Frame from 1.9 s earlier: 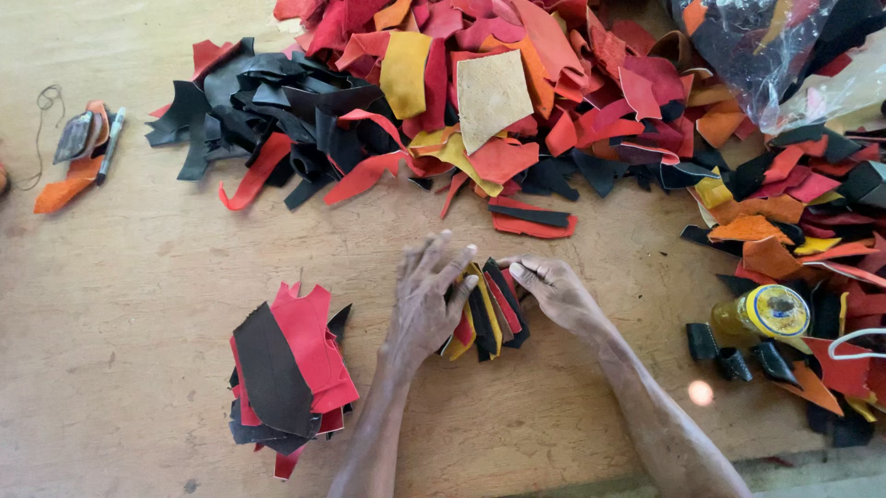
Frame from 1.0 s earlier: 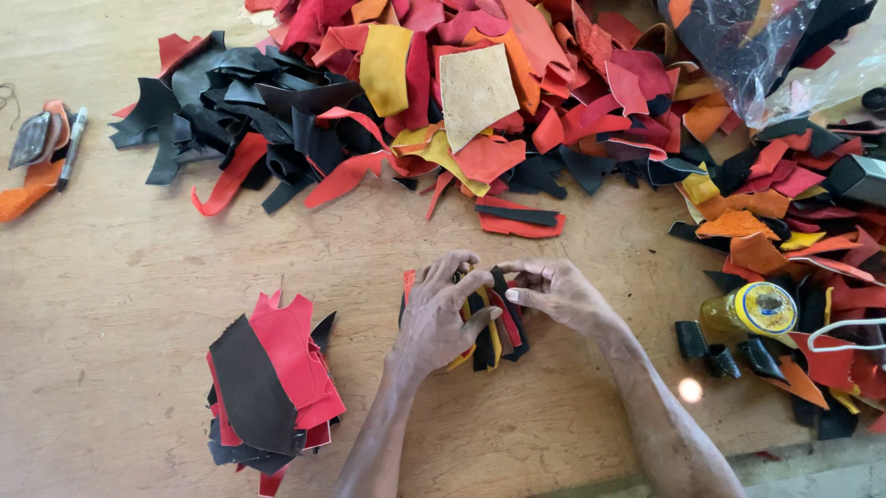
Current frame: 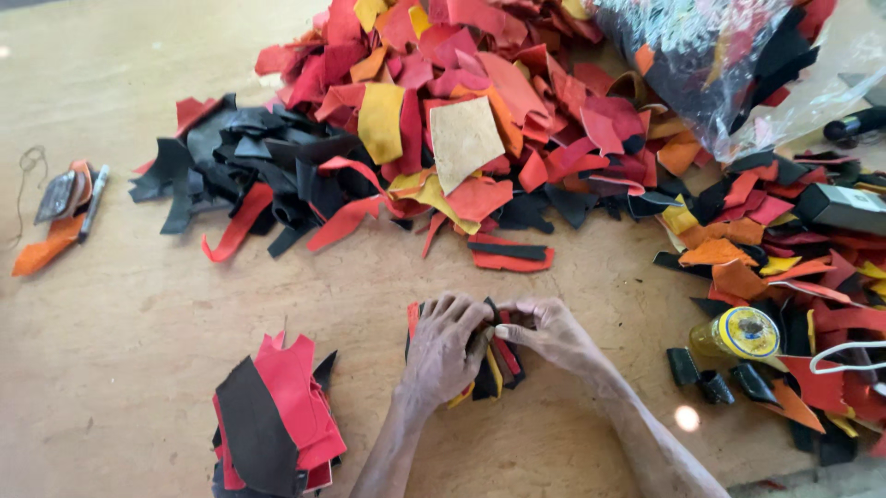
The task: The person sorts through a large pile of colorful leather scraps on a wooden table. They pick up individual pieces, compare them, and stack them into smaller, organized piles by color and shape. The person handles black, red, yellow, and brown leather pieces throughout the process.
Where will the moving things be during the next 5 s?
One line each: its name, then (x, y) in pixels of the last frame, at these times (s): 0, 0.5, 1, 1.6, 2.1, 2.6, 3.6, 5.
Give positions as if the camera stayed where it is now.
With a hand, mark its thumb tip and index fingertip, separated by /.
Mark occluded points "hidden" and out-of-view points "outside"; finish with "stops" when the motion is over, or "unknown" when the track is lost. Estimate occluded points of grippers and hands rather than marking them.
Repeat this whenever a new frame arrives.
black notched leather piece: (505, 339) (505, 319) (519, 299) (479, 302) (446, 315) (452, 318) (445, 317) (444, 317)
small red leather piece: hidden hidden (548, 289) (483, 348) (522, 320) (513, 321) (500, 320) (498, 319)
left hand: (491, 334)/(488, 319) (502, 347)/(488, 335) (489, 313)/(474, 284) (453, 299)/(463, 279) (452, 319)/(441, 288) (462, 316)/(458, 294) stops
right hand: (499, 331)/(488, 314) (514, 303)/(516, 297) (538, 296)/(548, 286) (503, 357)/(483, 343) (528, 317)/(523, 299) (513, 317)/(509, 299) (501, 315)/(495, 293) (495, 313)/(492, 292)

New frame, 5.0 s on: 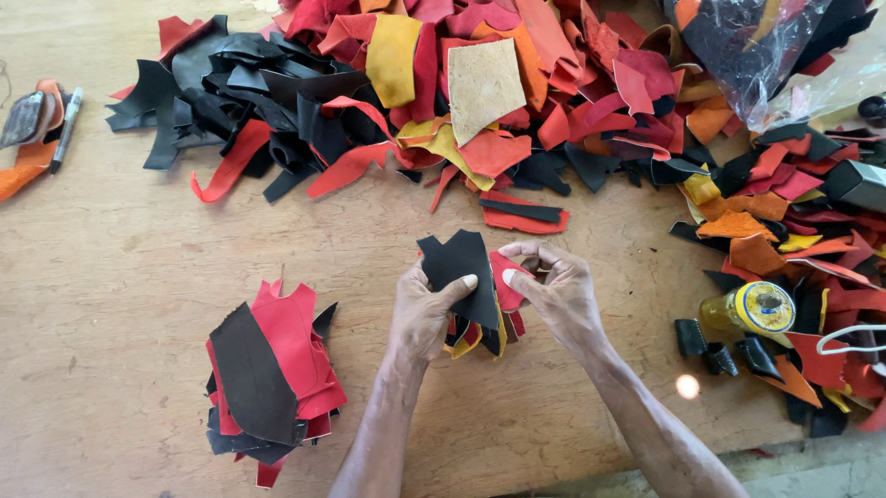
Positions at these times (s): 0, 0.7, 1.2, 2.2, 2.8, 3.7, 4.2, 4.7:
small red leather piece: (508, 281) (507, 280) (506, 280) (511, 290) (507, 295) (495, 294) (503, 291) (506, 285)
left hand: (473, 277)/(463, 252) (473, 277)/(464, 252) (474, 276)/(464, 252) (473, 279)/(472, 269) (477, 280)/(471, 266) (467, 273)/(456, 258) (471, 273)/(467, 260) (475, 284)/(469, 262)
right hand: (505, 275)/(503, 253) (504, 276)/(502, 254) (504, 275)/(502, 253) (504, 268)/(501, 257) (494, 273)/(493, 268) (484, 269)/(480, 262) (487, 262)/(484, 258) (504, 279)/(496, 276)

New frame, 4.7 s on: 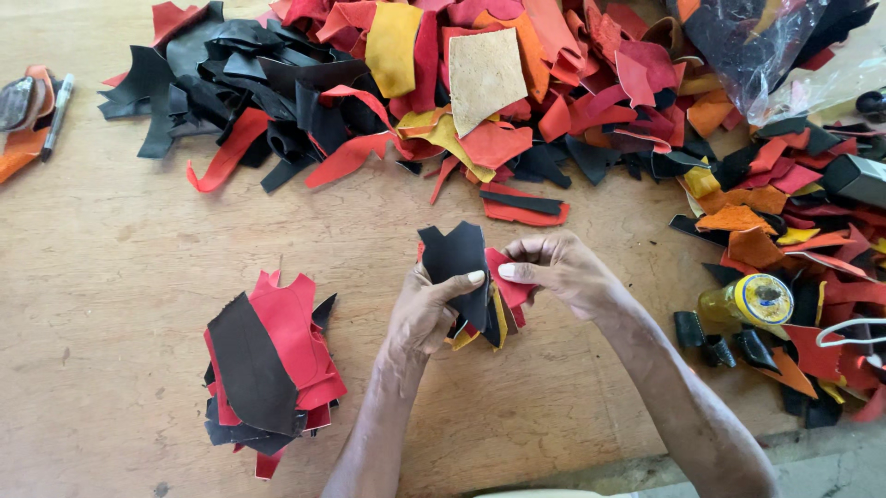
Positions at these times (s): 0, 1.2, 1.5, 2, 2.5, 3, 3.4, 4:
black notched leather piece: (457, 270) (451, 265) (458, 252) (522, 297) (519, 297) stops
small red leather piece: (508, 278) (499, 276) (509, 237) (477, 270) (472, 278) stops
left hand: (477, 277)/(471, 254) (476, 271)/(467, 251) (452, 256)/(449, 240) (496, 287)/(485, 255) (487, 277)/(473, 249) (482, 273)/(472, 248) (467, 261)/(469, 248) (473, 264)/(472, 250)
right hand: (506, 272)/(498, 269) (493, 270)/(492, 264) (502, 272)/(501, 230) (519, 281)/(511, 249) (507, 280)/(502, 266) (503, 274)/(498, 259) stops

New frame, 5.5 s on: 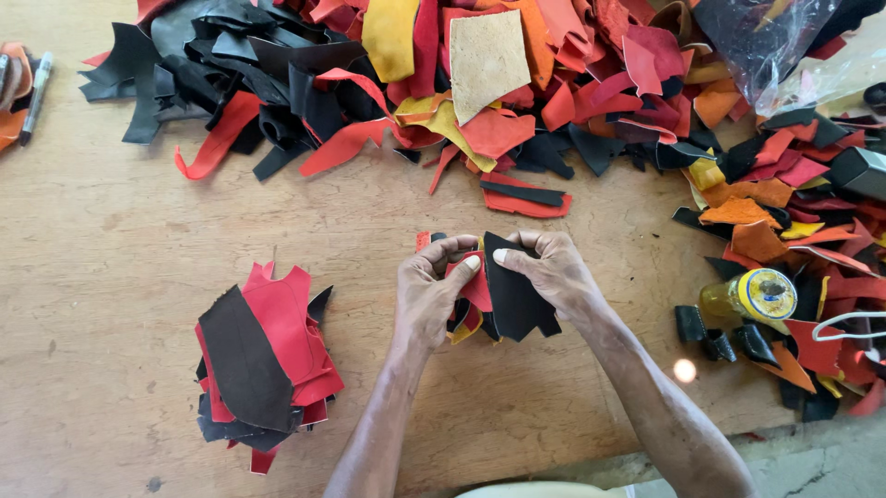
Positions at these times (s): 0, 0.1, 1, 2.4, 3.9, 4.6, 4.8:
left hand: (476, 260)/(476, 242) (476, 260)/(475, 240) (476, 267)/(478, 241) (481, 277)/(474, 245) stops
right hand: (499, 255)/(496, 258) (497, 254)/(495, 257) (493, 267)/(496, 269) (504, 275)/(493, 277) (504, 268)/(503, 274) (503, 275)/(501, 277) (500, 275)/(497, 276)

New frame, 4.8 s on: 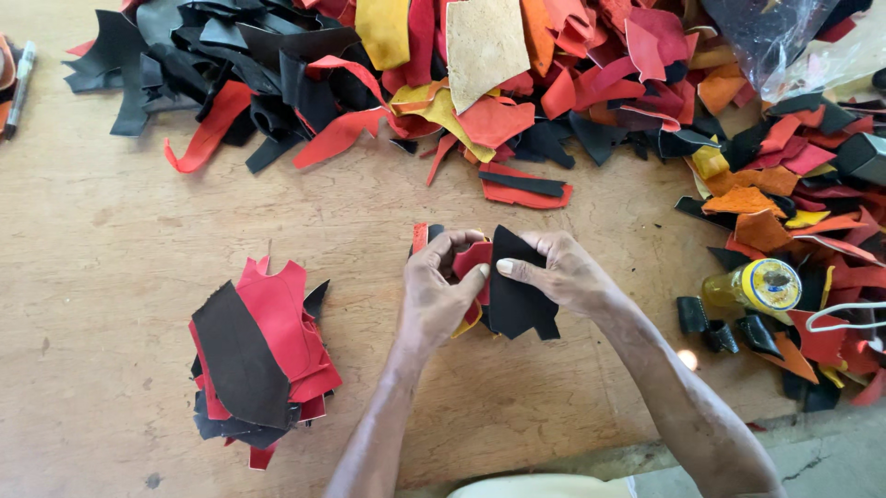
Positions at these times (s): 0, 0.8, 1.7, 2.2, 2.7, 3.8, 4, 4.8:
black notched leather piece: (522, 286) (526, 285) (527, 303) (516, 390) (475, 362) stops
small red leather piece: (473, 268) (476, 266) (497, 267) (517, 344) (491, 321) (494, 330) stops
fanned stack of multicolored leather strips: (469, 314) (469, 314) (469, 314) (469, 314) (472, 235) stops
left hand: (487, 266)/(482, 238) (481, 265)/(482, 241) (511, 296)/(493, 251) (481, 351)/(478, 327) (489, 286)/(497, 230) (474, 364)/(467, 322) (474, 364)/(471, 323) (470, 362)/(475, 328)
right hand: (501, 266)/(498, 267) (509, 261)/(505, 256) (514, 280)/(519, 267) (541, 347)/(542, 339) (518, 336)/(525, 327) (527, 387)/(504, 350) (525, 388)/(498, 346) (513, 394)/(493, 345)

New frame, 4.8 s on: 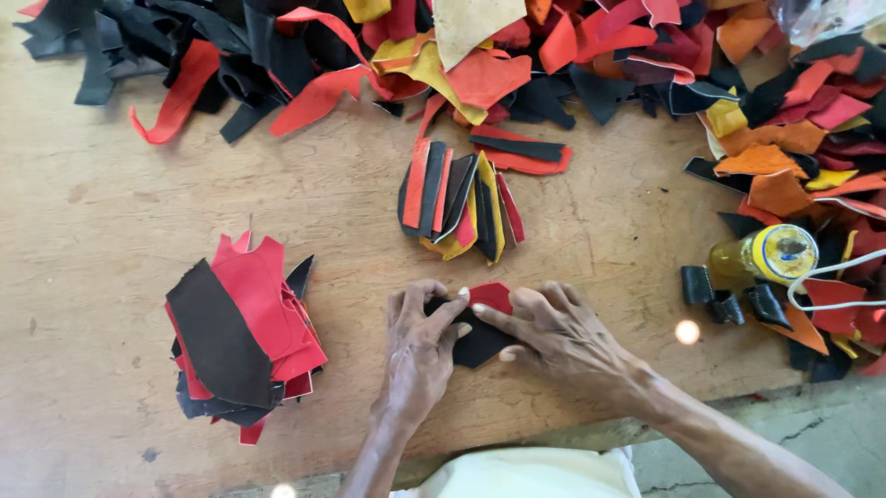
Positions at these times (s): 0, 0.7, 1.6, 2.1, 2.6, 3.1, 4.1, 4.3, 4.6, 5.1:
black notched leather piece: (473, 333) (475, 331) (476, 335) (476, 337) (472, 333) (476, 336) (477, 337) (469, 328) (484, 321) (497, 293)
small red leather piece: (490, 297) (488, 291) (492, 303) (487, 304) (487, 297) (492, 304) (487, 298) (468, 278) (466, 281) (456, 265)
left hand: (463, 329)/(468, 296) (467, 327)/(463, 288) (465, 326)/(456, 291) (465, 328)/(455, 295) (464, 325)/(452, 294) (463, 325)/(453, 293) (464, 317)/(442, 306) (465, 313)/(440, 304) (467, 316)/(457, 290) (460, 293)/(452, 272)
right hand: (507, 361)/(488, 311) (512, 351)/(489, 297) (530, 377)/(514, 322) (524, 355)/(506, 299) (521, 366)/(500, 313) (526, 373)/(506, 322) (520, 347)/(529, 281) (501, 330)/(506, 271) (495, 303)/(492, 272) (479, 297)/(473, 269)

